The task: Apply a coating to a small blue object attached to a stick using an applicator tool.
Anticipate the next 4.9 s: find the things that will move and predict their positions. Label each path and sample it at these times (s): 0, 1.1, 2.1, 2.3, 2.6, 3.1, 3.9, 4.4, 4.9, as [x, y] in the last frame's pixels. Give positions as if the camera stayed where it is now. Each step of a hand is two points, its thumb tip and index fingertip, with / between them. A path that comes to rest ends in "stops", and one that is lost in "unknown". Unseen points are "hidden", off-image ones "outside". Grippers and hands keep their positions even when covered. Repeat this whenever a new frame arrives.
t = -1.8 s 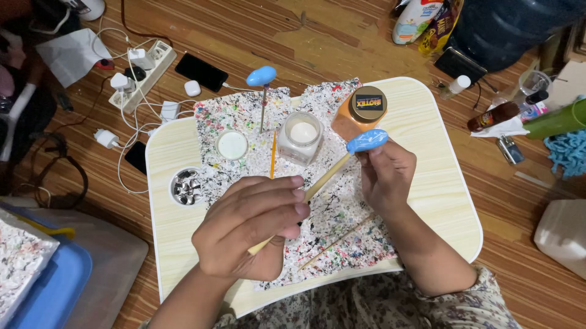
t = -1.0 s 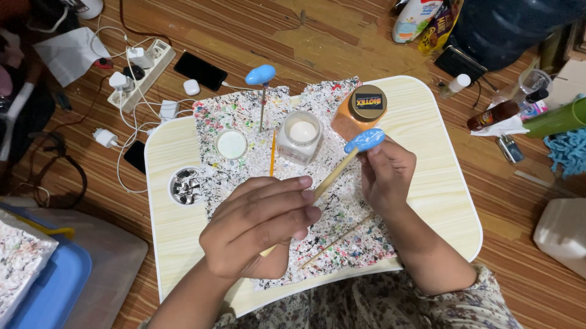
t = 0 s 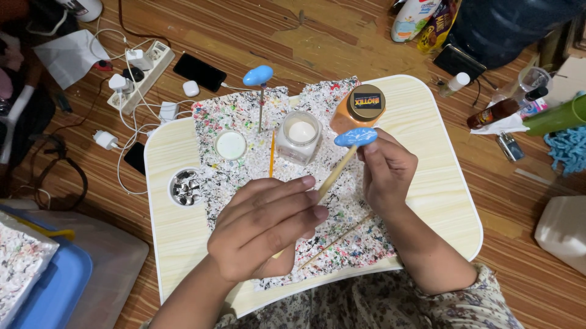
wooden applicator stick: [320, 194] [327, 193] [325, 183] [326, 182] [307, 175] [316, 190] [329, 189] [332, 193] [331, 194]
blue oval piece on a skewer: [356, 138] [349, 136] [355, 123] [355, 125] [360, 126] [360, 125] [350, 128] [358, 125] [367, 124]
left hand: [320, 223]/[320, 211] [324, 213]/[332, 212] [327, 212]/[329, 205] [319, 213]/[331, 203] [300, 202]/[304, 201] [314, 213]/[317, 209] [323, 213]/[335, 210] [321, 218]/[338, 213] [325, 218]/[337, 213]
right hand: [369, 145]/[353, 145] [363, 147]/[355, 139] [373, 151]/[357, 161] [375, 153]/[357, 163] [375, 152]/[358, 164] [374, 153]/[357, 164] [368, 162]/[352, 167] [368, 169]/[356, 166] [366, 170]/[356, 167]

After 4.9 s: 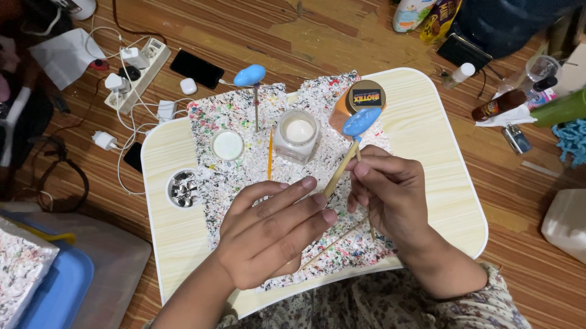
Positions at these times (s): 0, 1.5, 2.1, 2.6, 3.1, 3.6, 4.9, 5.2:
wooden applicator stick: [325, 195] [128, 285] outside outside outside [75, 271] [160, 192] [150, 179]
blue oval piece on a skewer: [362, 122] [213, 180] outside outside outside outside hidden hidden
blue oval piece on a red-stained skewer: [250, 76] [250, 76] [250, 76] [250, 76] [250, 76] [250, 76] [237, 90] [307, 18]
left hand: [320, 220]/[331, 214] [132, 303]/[118, 311] outside outside outside [77, 260]/[88, 256] [161, 190]/[168, 186] [141, 174]/[154, 168]
right hand: [362, 168]/[352, 165] [251, 232]/[245, 228] outside outside outside [254, 164]/[257, 148] [247, 127]/[244, 127] [272, 123]/[268, 151]

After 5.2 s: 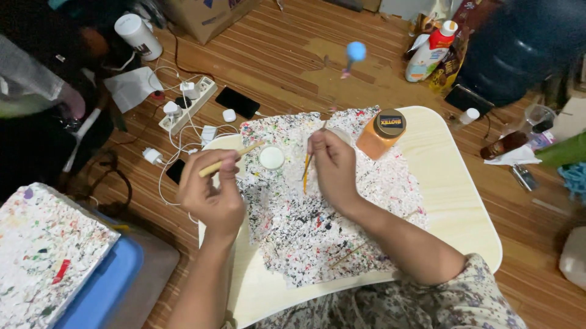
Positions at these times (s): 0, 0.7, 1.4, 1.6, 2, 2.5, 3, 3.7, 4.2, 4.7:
wooden applicator stick: [231, 159] [322, 132] [319, 120] [322, 129] [356, 161] [356, 162] [362, 167] [372, 176] stops
blue oval piece on a red-stained skewer: [356, 52] [407, 76] [407, 118] [391, 137] [395, 154] [399, 156] [401, 155] [404, 153] [403, 147] [400, 145]
left hand: [227, 153]/[233, 152] [334, 127]/[331, 133] [315, 111]/[320, 117] [305, 123]/[316, 125] [350, 169]/[348, 166] [355, 172]/[351, 168] [360, 179]/[358, 173] [371, 186]/[370, 179] [373, 186]/[373, 179] [373, 184]/[375, 177]
right hand: [318, 130]/[310, 154] [390, 137]/[390, 113] [399, 139]/[392, 131] [391, 149]/[381, 147] [386, 163]/[381, 155] [389, 164]/[384, 158] [394, 164]/[388, 156] [395, 159]/[392, 152] [396, 156]/[395, 148] [397, 157]/[395, 147]

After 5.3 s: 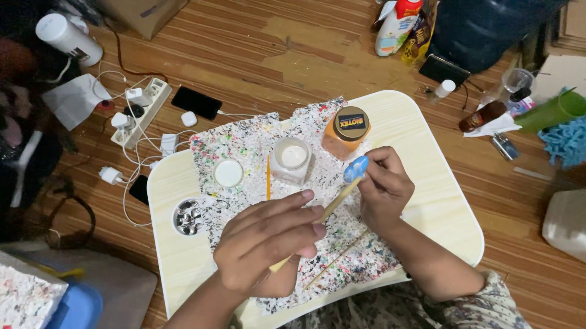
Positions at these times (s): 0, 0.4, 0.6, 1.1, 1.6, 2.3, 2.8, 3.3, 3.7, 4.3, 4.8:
wooden applicator stick: [319, 221] [319, 216] [320, 215] [303, 206] [317, 215] [322, 212] [319, 216] [327, 216] [331, 216] [333, 213] [335, 215]
blue oval piece on a red-stained skewer: [355, 169] [354, 170] [353, 170] [365, 166] [370, 159] [368, 161] [367, 161] [367, 161] [364, 161] [361, 160] [358, 158]
left hand: [320, 234]/[317, 232] [318, 228]/[319, 225] [318, 230]/[323, 225] [301, 219]/[299, 217] [319, 232]/[315, 227] [321, 230]/[322, 225] [324, 234]/[318, 228] [323, 232]/[328, 228] [324, 231]/[332, 227] stops
right hand: [358, 174]/[356, 161] [356, 173]/[356, 163] [355, 172]/[355, 163] [370, 172]/[357, 174] [376, 167]/[361, 166] [375, 169]/[365, 182] [375, 169]/[362, 177] [375, 168]/[361, 165] [372, 170]/[359, 168] [369, 170]/[359, 169] [367, 171]/[360, 162]

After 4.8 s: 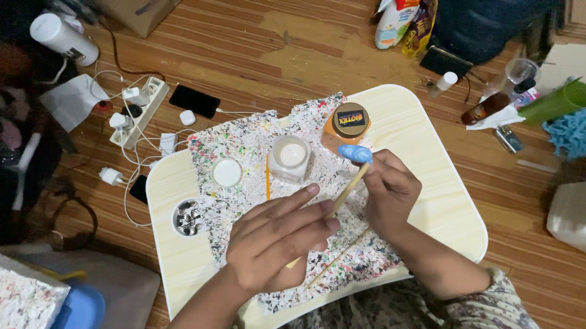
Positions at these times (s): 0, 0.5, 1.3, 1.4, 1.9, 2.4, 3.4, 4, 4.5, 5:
wooden applicator stick: [331, 213] [333, 210] [321, 206] [324, 201] [328, 197] [329, 199] [330, 198] [331, 200] [329, 196] [329, 195]
blue oval piece on a red-stained skewer: [355, 154] [358, 147] [357, 139] [353, 141] [346, 142] stops
left hand: [323, 229]/[331, 223] [327, 231]/[334, 223] [319, 225]/[323, 218] [321, 221]/[327, 212] [324, 216]/[330, 210] [327, 217]/[331, 211] [328, 218]/[333, 209] [328, 217]/[333, 210] [326, 218]/[333, 210] [319, 217]/[332, 211]
right hand: [365, 167]/[357, 158] [364, 171]/[361, 159] [365, 178]/[356, 171] [364, 182]/[353, 178] [367, 179]/[352, 180] [367, 178]/[352, 181] [369, 179]/[354, 182] stops

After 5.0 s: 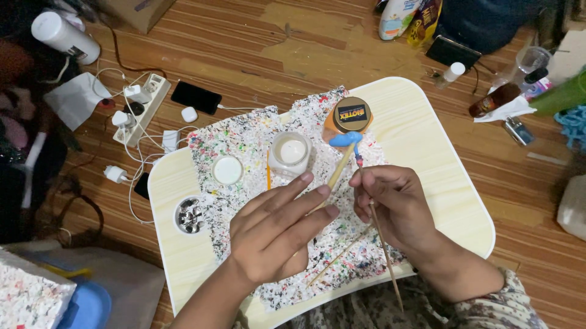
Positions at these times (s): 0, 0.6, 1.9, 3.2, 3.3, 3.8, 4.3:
left hand: [317, 217]/[330, 210] [311, 223]/[331, 211] [323, 218]/[331, 213] [319, 231]/[335, 216] [321, 232]/[335, 219] [328, 227]/[336, 218] [313, 231]/[330, 222]

